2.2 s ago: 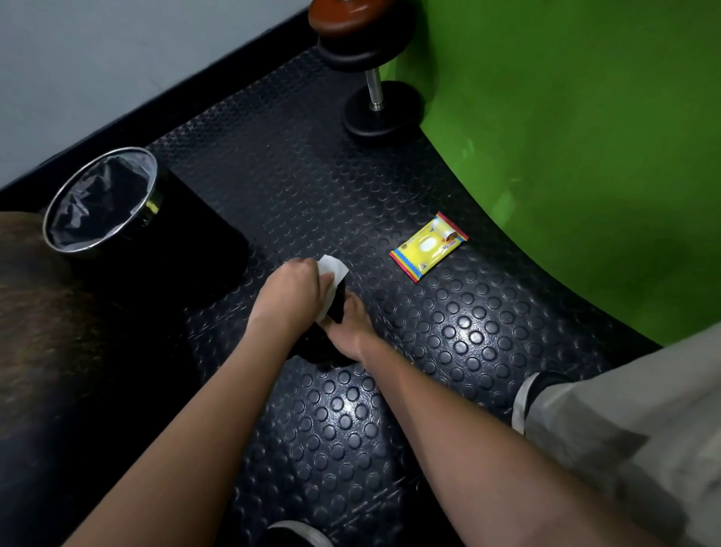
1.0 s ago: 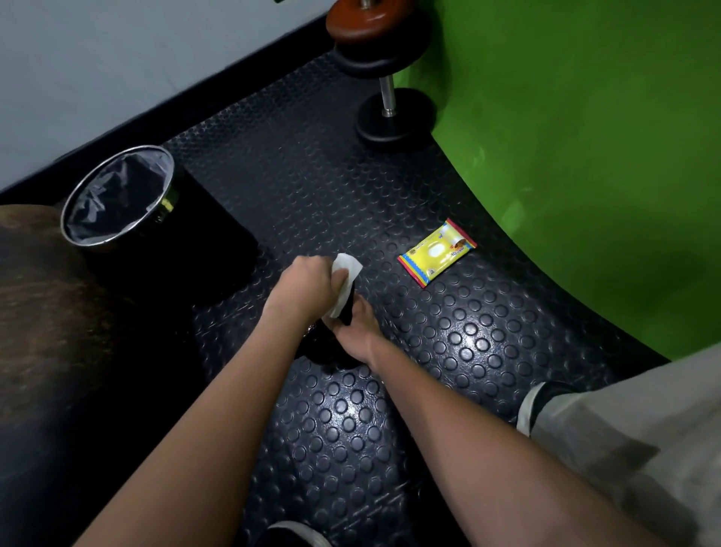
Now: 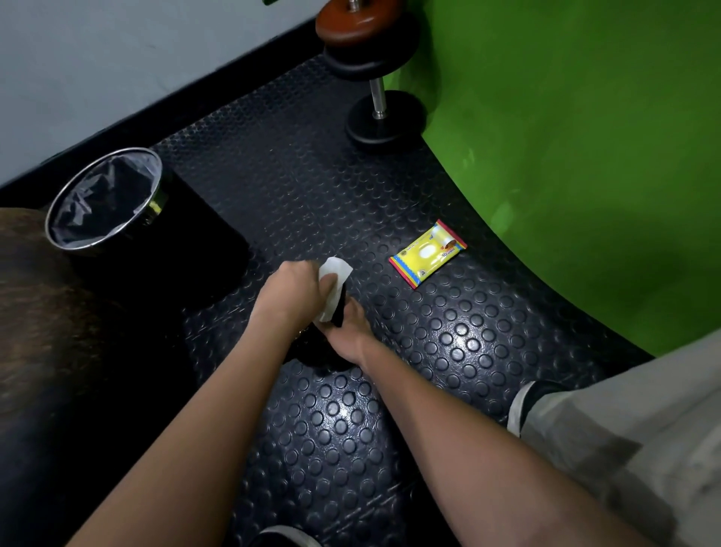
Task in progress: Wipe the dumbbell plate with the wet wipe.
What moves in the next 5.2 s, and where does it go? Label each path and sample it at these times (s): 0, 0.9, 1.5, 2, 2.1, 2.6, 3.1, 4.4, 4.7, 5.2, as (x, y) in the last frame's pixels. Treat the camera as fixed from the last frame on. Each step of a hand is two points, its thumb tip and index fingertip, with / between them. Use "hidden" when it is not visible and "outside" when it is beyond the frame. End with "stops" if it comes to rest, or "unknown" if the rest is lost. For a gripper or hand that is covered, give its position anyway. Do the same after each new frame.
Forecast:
white wet wipe: (335, 280) (332, 279) (337, 278) (308, 297) (312, 295) (342, 275) (330, 279) (324, 284) (332, 279) (315, 291)
left hand: (329, 271)/(310, 288) (329, 272)/(310, 280) (330, 268)/(312, 280) (303, 293)/(285, 311) (310, 288)/(289, 303) (318, 276)/(319, 284) (327, 277)/(307, 282) (319, 277)/(297, 291) (329, 267)/(312, 286) (315, 282)/(295, 295)

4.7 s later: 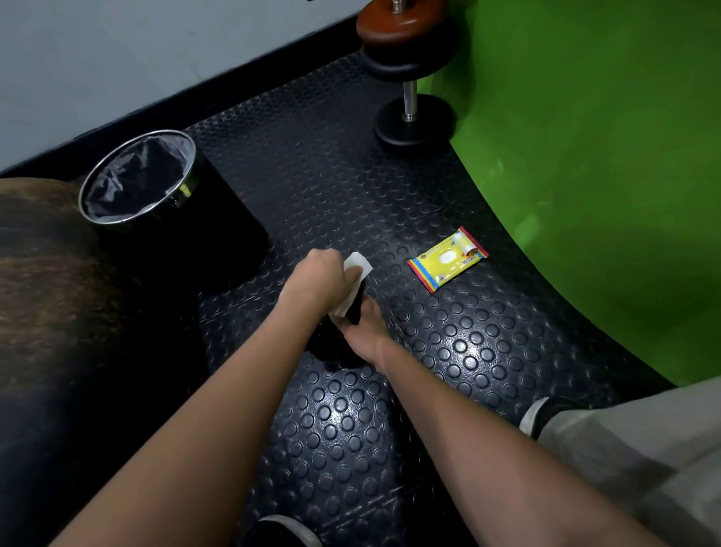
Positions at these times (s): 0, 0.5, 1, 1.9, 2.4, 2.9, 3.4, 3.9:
white wet wipe: (355, 275) (337, 286) (365, 271) (358, 290) (337, 284) (346, 280) (305, 308) (326, 292)
black dumbbell plate: (341, 317) (339, 311) (348, 312) (347, 313) (333, 315) (338, 315) (331, 304) (337, 309)
left hand: (353, 264)/(334, 281) (338, 277)/(316, 288) (352, 271)/(351, 280) (357, 259)/(343, 260) (343, 280)/(325, 289) (346, 278)/(327, 277) (303, 288)/(295, 321) (319, 273)/(322, 283)

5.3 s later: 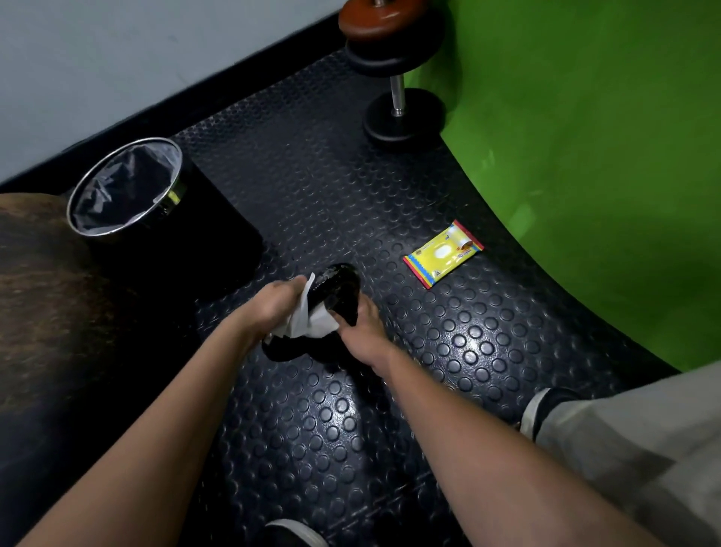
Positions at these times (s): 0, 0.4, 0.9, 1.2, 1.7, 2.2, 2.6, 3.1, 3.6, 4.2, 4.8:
white wet wipe: (309, 315) (322, 308) (288, 328) (315, 312) (305, 310) (286, 329) (326, 279) (291, 319) (343, 275) (315, 301) (297, 315)
left hand: (303, 277)/(309, 309) (314, 263)/(320, 287) (285, 295)/(301, 323) (318, 269)/(318, 292) (301, 282)/(307, 305) (290, 330)/(279, 318) (333, 287)/(310, 301) (298, 319)/(283, 306) (346, 269)/(332, 283) (323, 298)/(308, 304) (296, 314)/(290, 301)

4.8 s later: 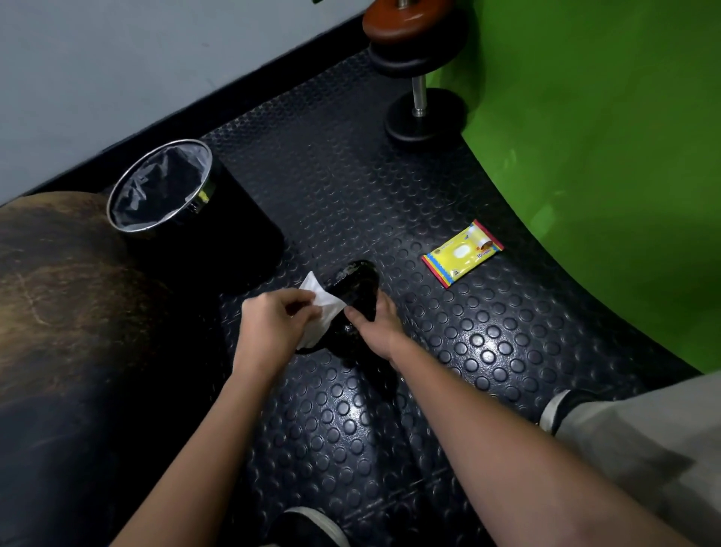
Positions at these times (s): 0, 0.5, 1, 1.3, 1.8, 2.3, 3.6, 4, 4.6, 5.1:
white wet wipe: (319, 309) (329, 301) (335, 299) (363, 276) (325, 308) (314, 324) (306, 332) (307, 339) (303, 335) (316, 321)
black dumbbell plate: (347, 303) (349, 306) (356, 302) (358, 316) (353, 305) (346, 308) (343, 311) (342, 310) (341, 311) (346, 306)
left hand: (318, 309)/(313, 296) (331, 305)/(321, 291) (330, 301)/(313, 313) (357, 274)/(339, 280) (322, 308)/(311, 298) (311, 324)/(299, 326) (301, 340)/(290, 324) (307, 349)/(295, 340) (302, 346)/(300, 334) (304, 331)/(303, 326)

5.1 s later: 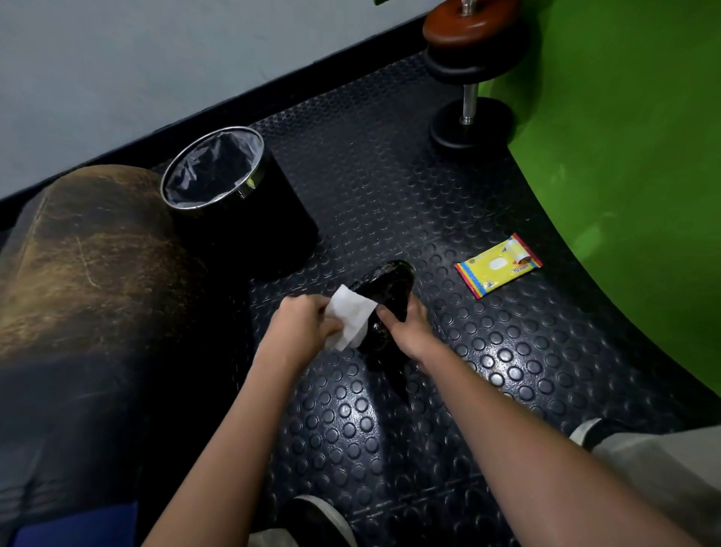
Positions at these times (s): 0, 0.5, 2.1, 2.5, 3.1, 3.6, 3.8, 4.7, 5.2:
white wet wipe: (349, 315) (345, 313) (334, 314) (374, 274) (372, 283) (371, 290) (348, 307) (369, 294) (366, 290)
black dumbbell plate: (376, 305) (375, 305) (375, 306) (395, 294) (346, 314) (388, 299) (375, 304) (389, 298) (367, 307)
left hand: (337, 323)/(336, 318) (347, 302)/(341, 323) (318, 305)/(338, 308) (375, 273)/(367, 292) (414, 259)/(399, 263) (351, 280)/(359, 296) (327, 298)/(345, 308) (348, 287)/(352, 301) (406, 262)/(392, 263)
right hand: (378, 306)/(404, 289) (377, 305)/(406, 290) (378, 305)/(406, 289) (380, 305)/(396, 302) (386, 312)/(385, 308) (378, 308)/(405, 290) stops

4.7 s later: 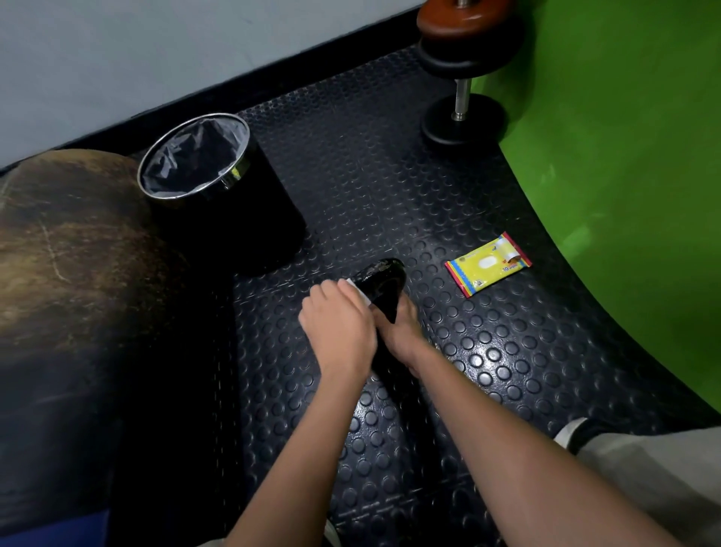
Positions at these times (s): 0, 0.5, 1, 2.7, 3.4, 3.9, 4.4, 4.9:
white wet wipe: (358, 292) (356, 287) hidden (370, 268) (347, 304) (344, 303) (357, 292) (371, 285)
black dumbbell plate: (379, 295) (355, 304) (334, 313) (343, 308) (370, 302) (369, 300) (339, 314) (382, 296)
left hand: (337, 285)/(341, 299) (397, 259)/(383, 260) (404, 273)/(393, 264) (402, 274)/(391, 268) (337, 271)/(334, 313) (327, 285)/(339, 308) (398, 255)/(381, 264) (363, 277)/(359, 282)

